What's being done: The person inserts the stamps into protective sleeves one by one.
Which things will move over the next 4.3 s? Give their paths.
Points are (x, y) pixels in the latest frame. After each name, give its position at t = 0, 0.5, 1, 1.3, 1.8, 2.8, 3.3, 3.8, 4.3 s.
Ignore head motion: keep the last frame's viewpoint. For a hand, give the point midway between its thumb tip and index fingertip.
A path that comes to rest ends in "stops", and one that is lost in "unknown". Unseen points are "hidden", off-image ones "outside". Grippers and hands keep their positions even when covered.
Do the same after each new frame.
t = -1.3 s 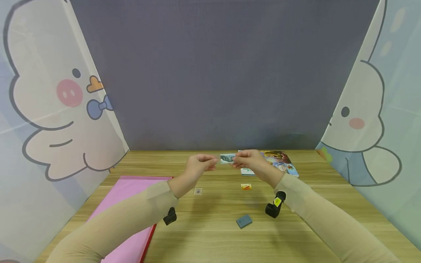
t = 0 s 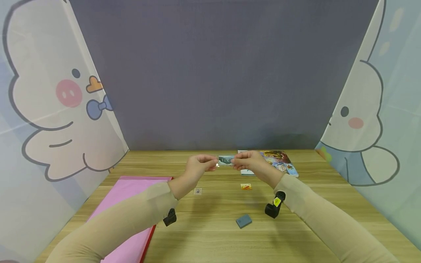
green and white stamp: (226, 160) (225, 161) (225, 160) (224, 160) (224, 160) (223, 162) (222, 164) (222, 170) (221, 177)
clear plastic stamp sleeve: (222, 161) (222, 161) (223, 160) (223, 161) (223, 161) (222, 163) (222, 165) (222, 171) (221, 177)
left hand: (217, 162) (217, 162) (217, 162) (217, 162) (216, 162) (215, 164) (214, 166) (214, 172) (214, 179)
right hand: (232, 163) (231, 163) (231, 163) (230, 163) (229, 162) (229, 160) (229, 163) (228, 169) (227, 176)

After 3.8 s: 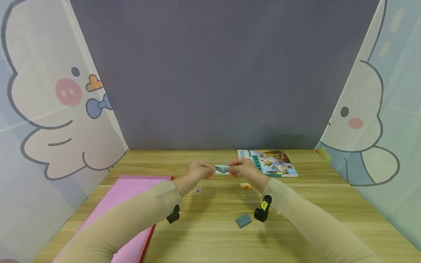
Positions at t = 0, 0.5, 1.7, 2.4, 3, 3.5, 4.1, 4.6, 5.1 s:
green and white stamp: (222, 169) (221, 176) (220, 187) stops
clear plastic stamp sleeve: (222, 170) (221, 176) (220, 187) stops
left hand: (214, 171) (214, 179) (213, 190) (213, 192) (213, 190) (225, 190) (243, 197) (251, 203) (250, 206)
right hand: (227, 169) (227, 176) (224, 187) (224, 190) (227, 185) (238, 178) (247, 184) (249, 188) (250, 189)

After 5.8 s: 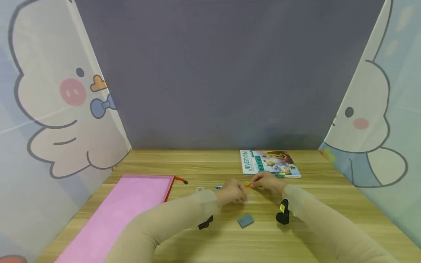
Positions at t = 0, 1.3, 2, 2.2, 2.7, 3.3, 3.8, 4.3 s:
yellow and orange stamp: (249, 184) (250, 162) (246, 154) (245, 154) (241, 148) (241, 148) (240, 149) (238, 151)
clear plastic stamp sleeve: (249, 202) (240, 175) (235, 160) (230, 156) (228, 150) stops
left hand: (248, 203) (239, 174) (233, 161) (231, 160) (229, 157) stops
right hand: (252, 188) (252, 164) (249, 156) (247, 155) (244, 152) (243, 152) (243, 153) (241, 156)

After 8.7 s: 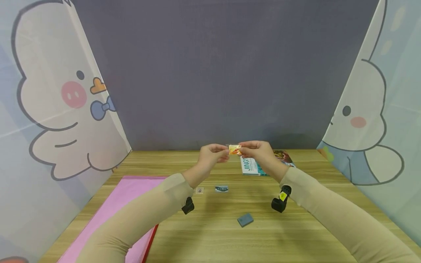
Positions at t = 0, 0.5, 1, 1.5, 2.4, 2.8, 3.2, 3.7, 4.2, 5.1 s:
yellow and orange stamp: (235, 150) (234, 150) (234, 150) (233, 151) (232, 151) (232, 152) (232, 152) (232, 153) (236, 155) (243, 164)
clear plastic stamp sleeve: (233, 150) (233, 150) (232, 150) (232, 151) (232, 151) (232, 152) (232, 152) (232, 153) (236, 155) (243, 164)
left hand: (229, 151) (227, 151) (227, 151) (227, 152) (228, 152) (228, 153) (227, 153) (228, 153) (230, 154) (239, 163)
right hand: (240, 148) (239, 149) (238, 149) (237, 150) (238, 149) (237, 150) (237, 149) (236, 151) (240, 152) (248, 162)

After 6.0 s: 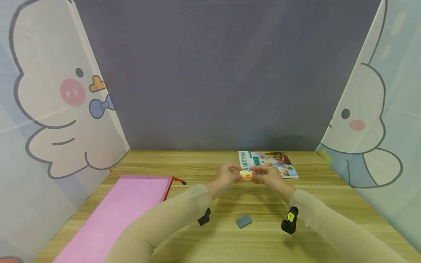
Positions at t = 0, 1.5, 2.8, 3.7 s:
yellow and orange stamp: (247, 175) (249, 188) stops
clear plastic stamp sleeve: (247, 175) (249, 188) stops
left hand: (244, 176) (245, 193) (245, 194) (241, 175)
right hand: (252, 175) (255, 190) (255, 192) (257, 173)

